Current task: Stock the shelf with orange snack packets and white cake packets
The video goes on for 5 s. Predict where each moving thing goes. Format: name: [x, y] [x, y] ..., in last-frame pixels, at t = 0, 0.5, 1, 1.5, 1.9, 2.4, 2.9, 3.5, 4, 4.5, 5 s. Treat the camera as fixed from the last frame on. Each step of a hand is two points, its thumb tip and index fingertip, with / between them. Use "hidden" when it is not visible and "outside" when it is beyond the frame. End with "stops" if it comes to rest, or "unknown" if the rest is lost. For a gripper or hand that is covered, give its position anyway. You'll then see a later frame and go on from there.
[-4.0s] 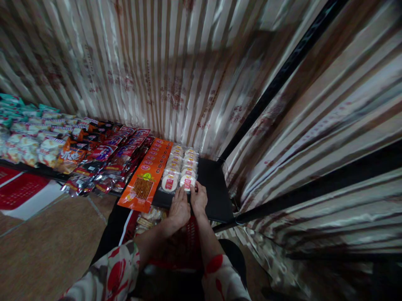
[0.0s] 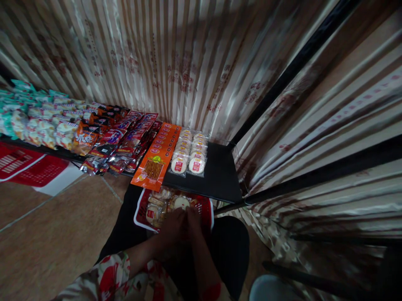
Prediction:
white round cake packet with red label: [182, 203] [182, 206] [182, 207] [182, 206] [183, 206] [185, 202] [188, 199] [186, 200] [190, 192] [195, 184] [198, 176]
left hand: [181, 223]/[186, 213] [177, 217]/[183, 209] [176, 210]/[180, 208] [177, 202]/[179, 198] [183, 201]/[185, 201] [195, 199]/[196, 196] [192, 195]/[191, 192] [181, 196]/[181, 195] [183, 188]/[183, 181] [187, 187]/[190, 178] [191, 189]/[196, 180]

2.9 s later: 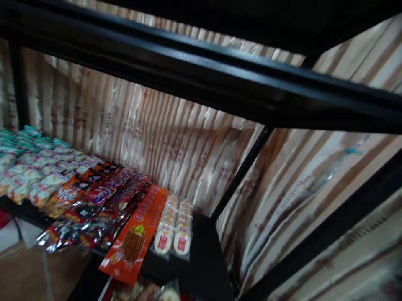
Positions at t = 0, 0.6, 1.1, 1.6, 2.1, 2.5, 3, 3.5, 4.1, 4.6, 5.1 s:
white round cake packet with red label: [170, 294] [167, 297] [173, 282] [179, 267] [182, 255] [181, 251] [181, 249] [180, 249] [181, 246] [181, 245] [181, 241]
left hand: [175, 288]/[174, 281] [162, 290]/[161, 288] [165, 274]/[165, 262] [169, 273]/[173, 258] [173, 277]/[180, 261] [174, 278]/[183, 263] [174, 278]/[182, 263] [174, 280]/[182, 262] [174, 283]/[180, 262] [176, 281]/[180, 259] [180, 278]/[180, 253]
right hand: [178, 273]/[179, 263] outside [178, 284]/[178, 294] [184, 268]/[184, 275] [186, 259]/[186, 264] [185, 256]/[185, 259] [185, 255]/[186, 256] [184, 254]/[187, 251] [183, 255]/[187, 252] [184, 253]/[187, 250] [184, 250]/[188, 248]

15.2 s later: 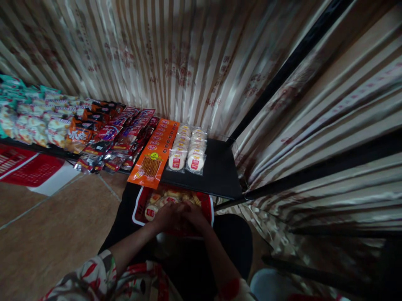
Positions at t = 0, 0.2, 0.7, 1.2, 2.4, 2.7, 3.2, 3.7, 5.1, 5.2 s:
white round cake packet with red label: hidden hidden [181, 203] [186, 200] [192, 200] [194, 198] [192, 192] [194, 187] [197, 183] [201, 180]
left hand: [178, 216]/[184, 209] [178, 214]/[184, 211] [177, 205]/[178, 201] [179, 203]/[181, 198] [183, 206]/[193, 202] [185, 202]/[194, 198] [181, 195]/[190, 191] [185, 187]/[190, 175] [190, 178]/[193, 175] [193, 175]/[196, 171]

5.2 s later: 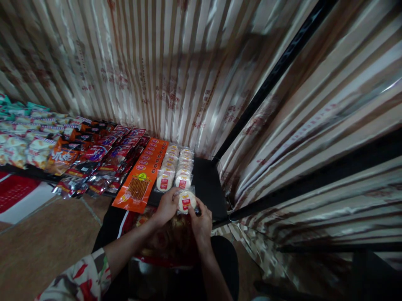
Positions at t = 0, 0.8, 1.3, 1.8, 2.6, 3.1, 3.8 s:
white round cake packet with red label: [187, 201] [206, 171] [204, 160] [199, 155] stops
left hand: [179, 197]/[182, 192] [201, 172]/[200, 161] [202, 172]/[202, 166] [198, 167]/[199, 161] [198, 166]/[197, 159] [197, 167]/[196, 159] [199, 163]/[198, 158]
right hand: [191, 206]/[195, 198] [209, 174]/[210, 175] [207, 163]/[208, 165] [202, 159]/[203, 159] [201, 158]/[201, 157] [200, 158]/[201, 157] [202, 158]/[206, 157]

